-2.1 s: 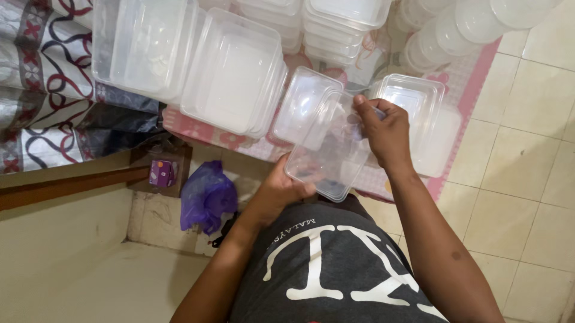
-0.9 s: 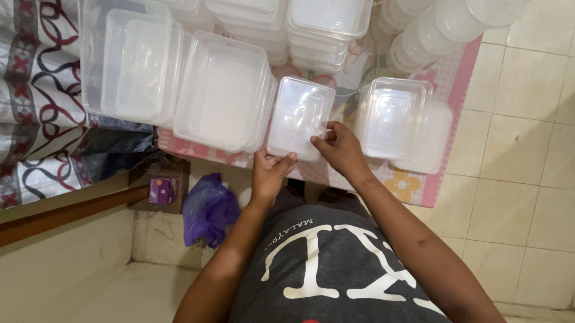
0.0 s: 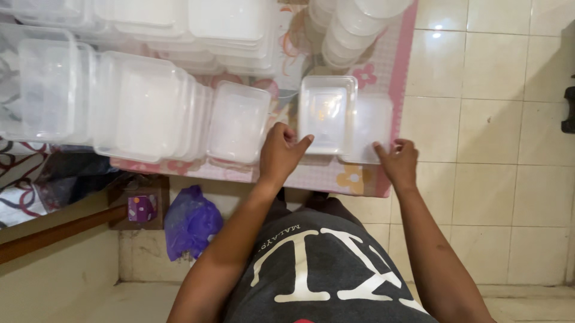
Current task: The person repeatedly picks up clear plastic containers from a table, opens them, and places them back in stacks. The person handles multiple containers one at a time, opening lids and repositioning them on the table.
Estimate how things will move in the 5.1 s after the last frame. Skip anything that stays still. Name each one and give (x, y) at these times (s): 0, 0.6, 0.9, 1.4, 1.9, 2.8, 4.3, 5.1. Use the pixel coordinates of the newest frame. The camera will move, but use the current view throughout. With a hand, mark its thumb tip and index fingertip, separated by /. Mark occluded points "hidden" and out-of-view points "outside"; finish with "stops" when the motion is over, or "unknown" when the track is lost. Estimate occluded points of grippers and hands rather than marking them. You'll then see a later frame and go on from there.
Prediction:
clear rectangular plastic container: (326, 115) (305, 113) (300, 112) (300, 114) (301, 123) (324, 150) (335, 144) (331, 142)
clear rectangular plastic lid: (367, 128) (346, 128) (339, 128) (343, 129) (322, 125) (328, 156) (338, 144) (334, 143)
left hand: (308, 140)/(292, 139) (274, 141)/(267, 143) (270, 141)/(264, 143) (269, 140)/(259, 140) (290, 145)/(281, 145) (294, 177)/(288, 139) (293, 178)/(283, 143) (305, 185)/(290, 140)
right hand: (378, 144)/(397, 141) (356, 152)/(364, 156) (354, 152)/(359, 158) (355, 144)/(359, 136) (319, 151)/(328, 120) (359, 96)/(356, 76) (354, 87)/(334, 94) (359, 97)/(341, 94)

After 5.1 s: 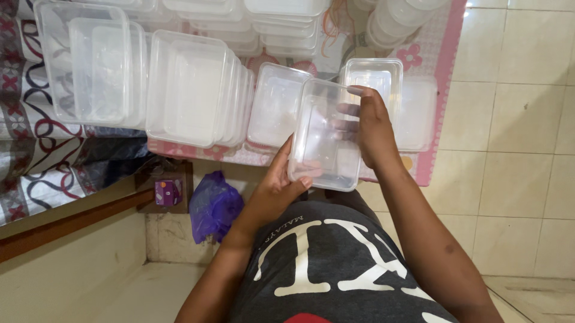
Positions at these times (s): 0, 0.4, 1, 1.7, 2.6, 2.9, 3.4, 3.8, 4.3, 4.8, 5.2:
clear rectangular plastic container: (326, 135) (317, 124) (310, 127) (286, 92) (352, 109) stops
clear rectangular plastic lid: (326, 135) (317, 124) (310, 126) (286, 91) (352, 108) stops
clear rectangular plastic container: (373, 95) (373, 95) (373, 95) (373, 95) (373, 95) (373, 95) (347, 108) (348, 106) (397, 115) (405, 133) (382, 149)
clear rectangular plastic lid: (412, 113) (412, 113) (412, 113) (412, 113) (412, 113) (412, 113) (390, 126) (400, 119) (396, 113) (370, 120) (377, 147)
left hand: (309, 180)/(297, 134) (329, 183)/(319, 160) (324, 184)/(314, 159) (274, 135)/(267, 134) (304, 180)/(304, 184) (327, 155)/(315, 145) (298, 130)/(292, 129) (298, 132)/(291, 126) (344, 150)/(334, 149) (334, 163)/(330, 118) (320, 176)/(324, 135)
right hand: (370, 93)/(352, 90) (369, 92)/(356, 88) (358, 96)/(350, 97) (310, 107)/(334, 77) (418, 140)/(428, 129) (395, 149)/(415, 141) (389, 152)/(392, 153) (397, 137)/(402, 135) (361, 138)/(377, 116) (356, 153)/(346, 128) (416, 100)/(401, 80)

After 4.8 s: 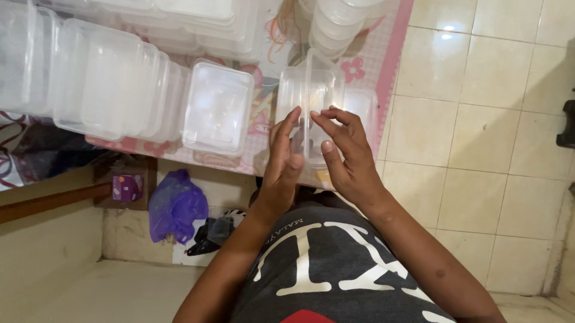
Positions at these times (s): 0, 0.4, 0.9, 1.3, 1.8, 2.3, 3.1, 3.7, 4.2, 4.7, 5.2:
clear rectangular plastic container: (314, 108) (323, 133) (337, 131) (340, 147) (344, 143) (345, 146) (312, 132) (309, 131) (350, 91) (312, 107) (308, 103)
clear rectangular plastic lid: (323, 106) (321, 134) (344, 130) (346, 146) (347, 143) (350, 145) (313, 132) (309, 131) (356, 88) (313, 106) (309, 102)
left hand: (302, 155)/(297, 108) (288, 168)/(292, 127) (292, 169)/(301, 153) (287, 117)/(303, 115) (286, 107)/(300, 94) (291, 110)/(307, 95) (252, 88)/(273, 84) (248, 88)/(267, 78) (296, 151)/(292, 153) (274, 153)/(273, 157) (269, 142)/(263, 148)
right hand: (324, 144)/(314, 118) (382, 89)/(369, 69) (372, 79)/(367, 87) (350, 93)/(354, 97) (354, 93)/(341, 75) (357, 90)/(341, 86) (347, 112)/(316, 121) (329, 122)/(315, 103) (363, 90)/(354, 73) (323, 116)/(322, 98) (316, 116)/(333, 89)

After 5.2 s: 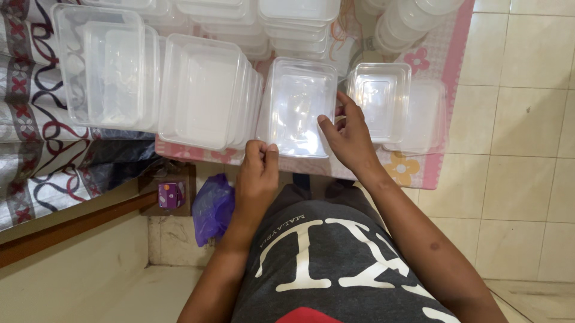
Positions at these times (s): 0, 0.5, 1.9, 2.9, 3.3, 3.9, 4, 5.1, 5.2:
clear rectangular plastic container: (302, 108) (302, 107) (252, 111) stops
clear rectangular plastic lid: (302, 107) (302, 105) (252, 110) stops
clear rectangular plastic container: (379, 102) (379, 102) (348, 113) (360, 120) (370, 128) (372, 137) (377, 135) (394, 154) (376, 147)
clear rectangular plastic lid: (418, 117) (418, 117) (384, 129) (415, 138) (427, 151) (429, 191) (434, 184) (455, 181) (440, 175)
left hand: (273, 146)/(268, 152) (278, 146)/(269, 153) (315, 133)/(303, 118) (326, 131)/(317, 132) (353, 152)/(345, 156) (382, 184)/(343, 135) (379, 183)/(347, 134) (350, 189)/(320, 147) (328, 182)/(297, 146)
right hand: (321, 120)/(338, 92) (324, 117)/(340, 96) (399, 149)/(403, 150) (397, 156)/(399, 106) (361, 142)/(376, 99) (391, 136)/(370, 101) (399, 133)/(371, 103) (426, 85)/(390, 94) (417, 90)/(382, 88)

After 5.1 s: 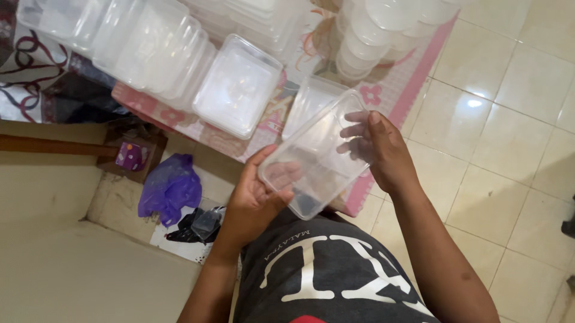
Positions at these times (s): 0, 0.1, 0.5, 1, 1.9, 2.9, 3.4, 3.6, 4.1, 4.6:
clear rectangular plastic container: (237, 86) (237, 86) hidden hidden hidden (245, 122) (228, 151) (257, 134) (279, 112) (252, 70)
clear rectangular plastic lid: (237, 85) (237, 85) hidden hidden hidden (245, 120) (228, 150) (257, 132) (280, 110) (253, 68)
clear rectangular plastic container: (319, 154) (301, 142) (259, 107) (263, 108) (269, 103) (324, 125) (290, 116) (279, 115) (282, 110) (256, 70)
clear rectangular plastic lid: (319, 154) (301, 141) (259, 106) (263, 107) (269, 102) (324, 124) (290, 115) (278, 114) (282, 110) (256, 70)
left hand: (290, 191)/(274, 147) (271, 180)/(253, 141) (227, 132)/(209, 118) (241, 133)/(228, 127) (211, 134)/(224, 117) (206, 149)/(206, 152) (184, 182)/(186, 185) (219, 155)/(221, 164) (231, 134)/(231, 141) (201, 100)/(211, 97)
right hand: (377, 112)/(348, 115) (367, 114)/(341, 107) (303, 83)/(301, 80) (295, 76)/(297, 76) (309, 63)/(303, 69) (357, 93)/(345, 98) (323, 85)/(319, 89) (311, 79)/(308, 84) (338, 74)/(317, 69) (297, 78)/(286, 77)

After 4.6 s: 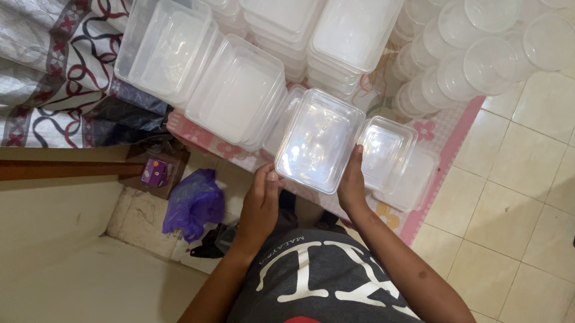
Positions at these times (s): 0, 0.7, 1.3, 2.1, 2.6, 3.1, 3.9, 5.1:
clear rectangular plastic container: hidden (272, 125) (272, 125) (272, 125) (272, 125) (272, 125) (236, 118) (265, 191)
clear rectangular plastic lid: hidden (272, 124) (272, 124) (272, 124) (272, 124) (272, 124) (235, 117) (265, 189)
clear rectangular plastic container: (318, 144) (298, 136) (367, 158) (322, 197) (301, 232) (283, 200) stops
clear rectangular plastic lid: (319, 142) (298, 133) (368, 156) (322, 194) (299, 229) (281, 198) stops
clear rectangular plastic container: (319, 141) (301, 131) (370, 154) (322, 192) (301, 228) (282, 197) stops
clear rectangular plastic lid: (319, 141) (301, 131) (370, 154) (322, 192) (301, 228) (282, 197) stops
left hand: (272, 173)/(277, 166) (250, 157)/(259, 153) (335, 159)/(338, 159) (307, 209)/(309, 181) (287, 240)/(299, 238) (282, 207)/(279, 198) (235, 150)/(241, 158) (249, 211)/(250, 183)
right hand: (357, 149)/(341, 143) (322, 146)/(327, 124) (392, 167)/(394, 152) (345, 204)/(350, 170) (316, 227)/(309, 188) (296, 202)/(302, 169) (269, 111)/(274, 90) (319, 141)/(305, 164)

